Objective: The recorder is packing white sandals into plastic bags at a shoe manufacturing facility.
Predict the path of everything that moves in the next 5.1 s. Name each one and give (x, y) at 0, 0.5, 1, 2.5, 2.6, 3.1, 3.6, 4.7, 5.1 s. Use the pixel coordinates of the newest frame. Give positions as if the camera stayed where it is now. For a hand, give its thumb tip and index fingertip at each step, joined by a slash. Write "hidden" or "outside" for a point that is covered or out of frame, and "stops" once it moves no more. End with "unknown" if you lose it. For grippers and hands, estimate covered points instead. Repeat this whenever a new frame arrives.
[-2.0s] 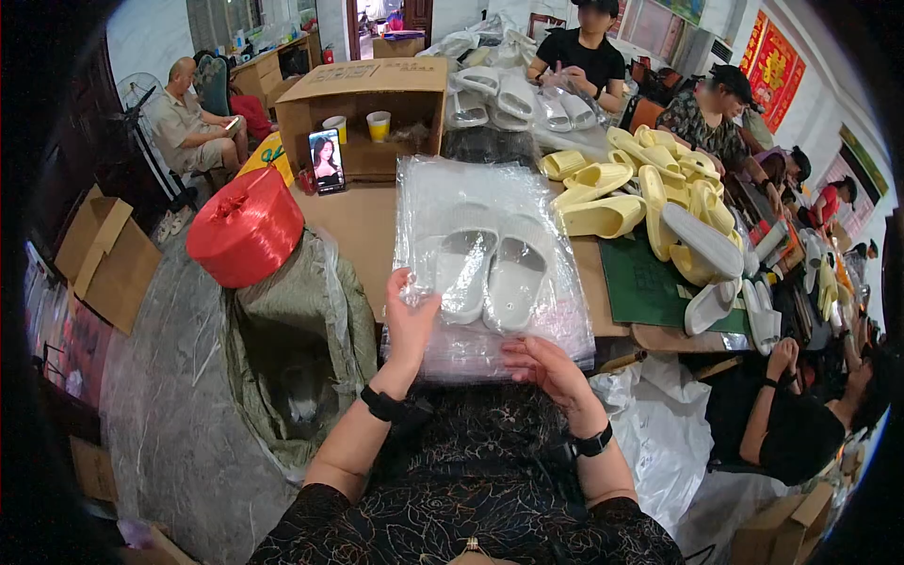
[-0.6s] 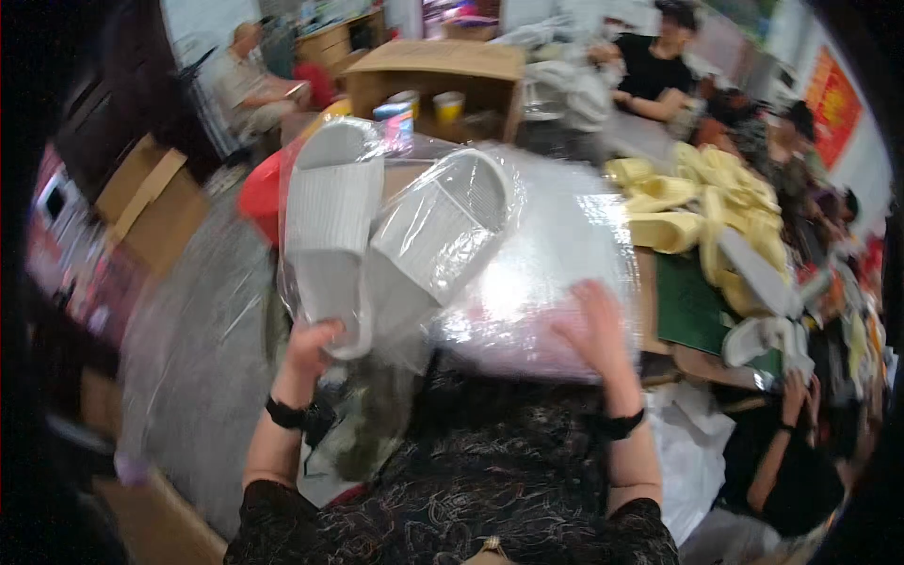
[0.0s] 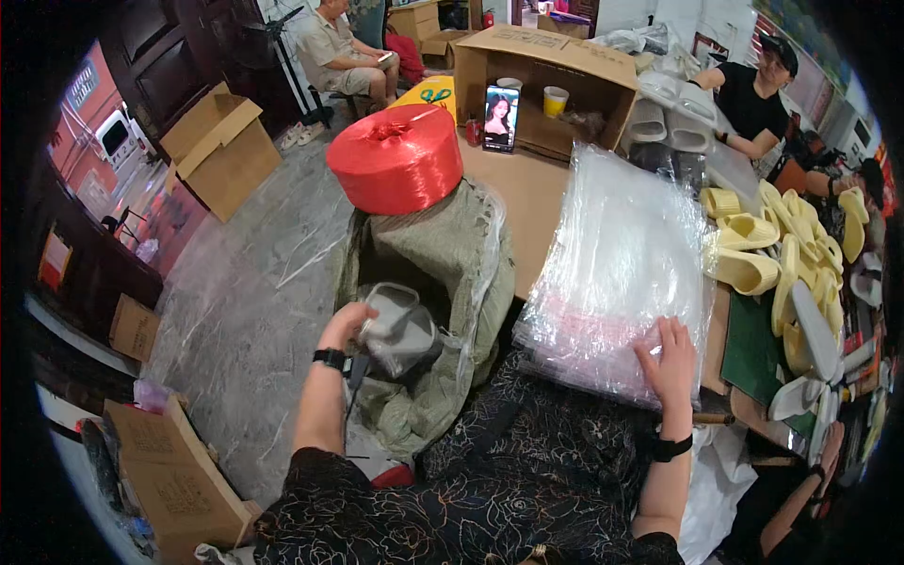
pair of white sandals in a clear bag: (398, 329) (419, 343) stops
pair of white sandals: (811, 356) (811, 356) (811, 356) (869, 241) (861, 235) (694, 248) (654, 274) (720, 362) (716, 381)
left hand: (359, 316)/(358, 317) (389, 296)/(367, 291) (604, 317)/(616, 279) (601, 329)/(610, 290) (601, 329)/(610, 290) (605, 327)/(612, 290) (593, 325)/(603, 290) (595, 311)/(589, 255) (596, 350)/(613, 312)
right hand: (632, 342)/(657, 311) (633, 341)/(659, 314) (626, 341)/(653, 313) (848, 272)/(872, 278) (848, 274)/(871, 276) (718, 297)/(741, 279) (650, 328)/(691, 308) (732, 360)/(727, 359) (729, 383)/(724, 378)

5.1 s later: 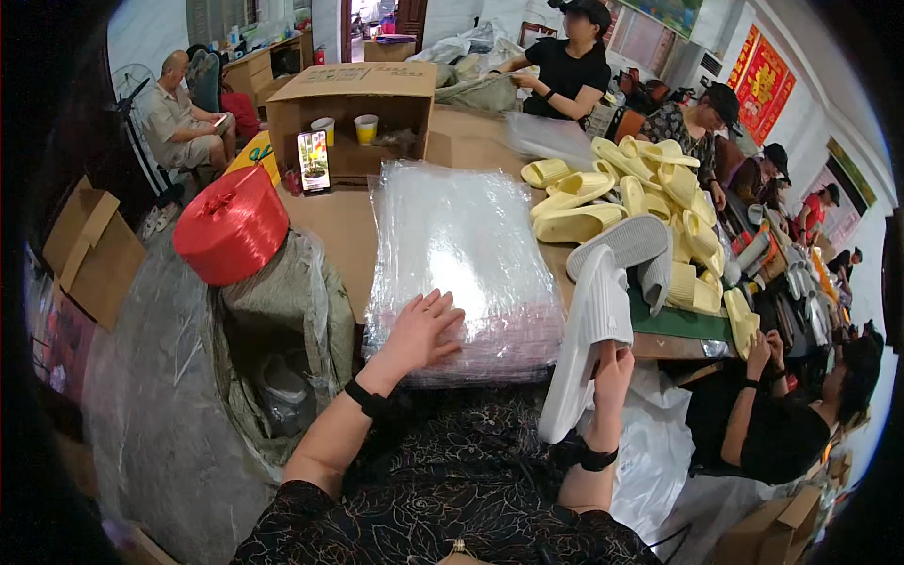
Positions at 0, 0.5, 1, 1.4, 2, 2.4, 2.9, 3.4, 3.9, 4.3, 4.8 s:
pair of white sandals: (590, 339) (594, 344) (564, 341) (518, 360) (490, 335) (478, 257) (473, 267) (473, 267) (475, 263) (484, 255) (488, 269)
clear plastic bag: hidden (461, 274) (457, 272) (461, 270) (468, 265) (467, 268) (466, 273) (468, 274) (472, 263) (480, 257) (483, 269)
left hand: (458, 350)/(461, 311) (455, 335)/(464, 316) (448, 299)/(458, 294) (456, 291)/(466, 282) (481, 340)/(508, 323) (470, 354)/(499, 342) (408, 318)/(403, 298) (415, 337)/(398, 346) (393, 317)/(400, 320) (394, 302)/(394, 295) (415, 324)/(427, 322)
right hand: (605, 336)/(600, 333) (610, 339)/(601, 343) (584, 351)/(588, 338) (532, 362)/(539, 352) (500, 337)/(510, 328) (470, 254)/(485, 260) (480, 373)/(480, 347) (544, 323)/(547, 332) (568, 301)/(563, 303) (583, 287)/(579, 289) (584, 294)/(581, 295)

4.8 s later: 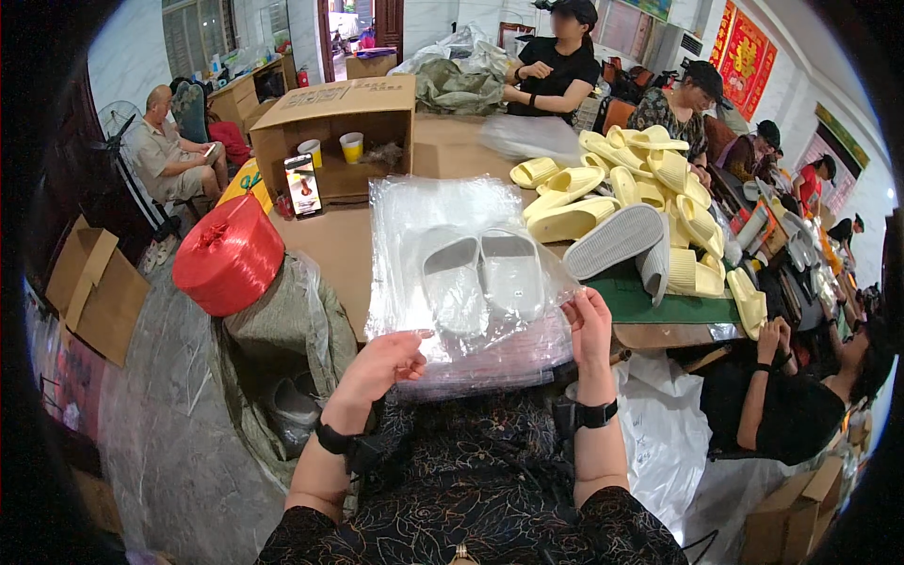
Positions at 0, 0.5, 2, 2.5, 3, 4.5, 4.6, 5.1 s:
pair of white sandals: (482, 277) (483, 271) (460, 243) (223, 305) (298, 389) hidden hidden hidden
clear plastic bag: (477, 277) (480, 271) (459, 243) (224, 309) (298, 389) hidden hidden hidden
left hand: (413, 338)/(427, 335) (417, 326)/(419, 322) (437, 341)/(436, 314) (194, 399)/(177, 358) (258, 396)/(263, 396) (458, 324)/(456, 292) stops
right hand: (582, 292)/(579, 292) (580, 298)/(575, 297) (470, 347)/(489, 315) (509, 319)/(527, 283) (501, 322)/(521, 287) (488, 323)/(512, 289) (489, 324)/(514, 289) (600, 255)/(616, 269)

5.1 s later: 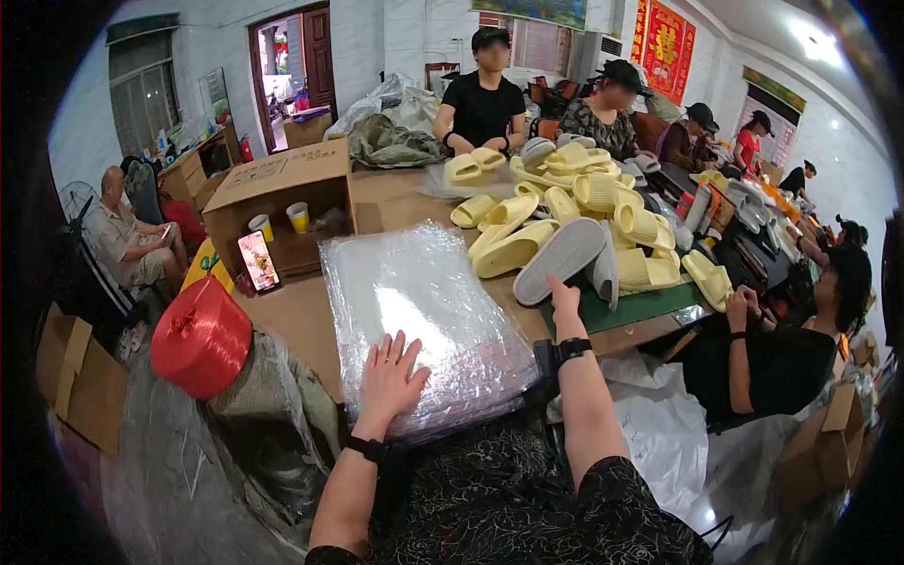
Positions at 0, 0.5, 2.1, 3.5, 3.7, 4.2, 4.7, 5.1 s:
white sandal: (559, 260) (552, 201) (415, 291) (410, 290) (417, 313) (419, 324) (453, 341) (541, 338)
white sandal: (605, 270) (605, 270) (605, 270) (448, 284) (462, 307) (441, 292) (480, 304) (491, 309)
right hand: (549, 276)/(567, 285) (538, 233)/(547, 217) (500, 306)/(500, 302) (429, 295)/(441, 293) (446, 313)/(459, 309) (427, 303)/(441, 296) (470, 320)/(478, 319) (545, 335)/(540, 329)

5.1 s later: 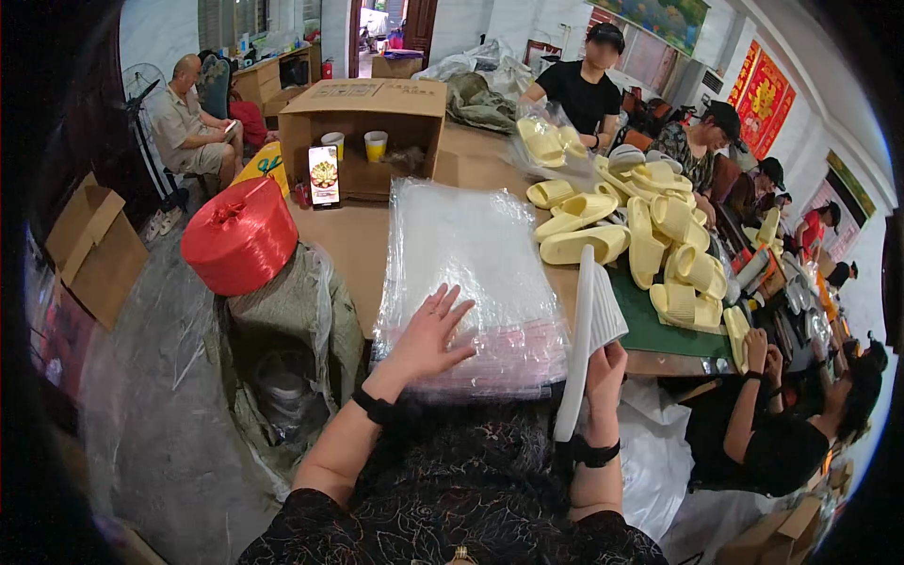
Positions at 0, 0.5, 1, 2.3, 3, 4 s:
white sandal: (589, 336) (596, 358) (544, 377) (459, 265) (453, 283) (452, 279)
white sandal: (552, 291) (567, 302) (584, 316) (511, 265) (504, 281) (503, 280)
left hand: (468, 343)/(466, 301) (458, 332)/(466, 321) (461, 300)/(461, 300) (478, 350)/(497, 335) (425, 340)/(413, 355) (398, 322)/(401, 318)
right hand: (591, 335)/(587, 328) (598, 359)/(597, 348) (570, 375)/(575, 353) (472, 264)/(484, 260) (586, 337)/(582, 352) (556, 333)/(556, 336)

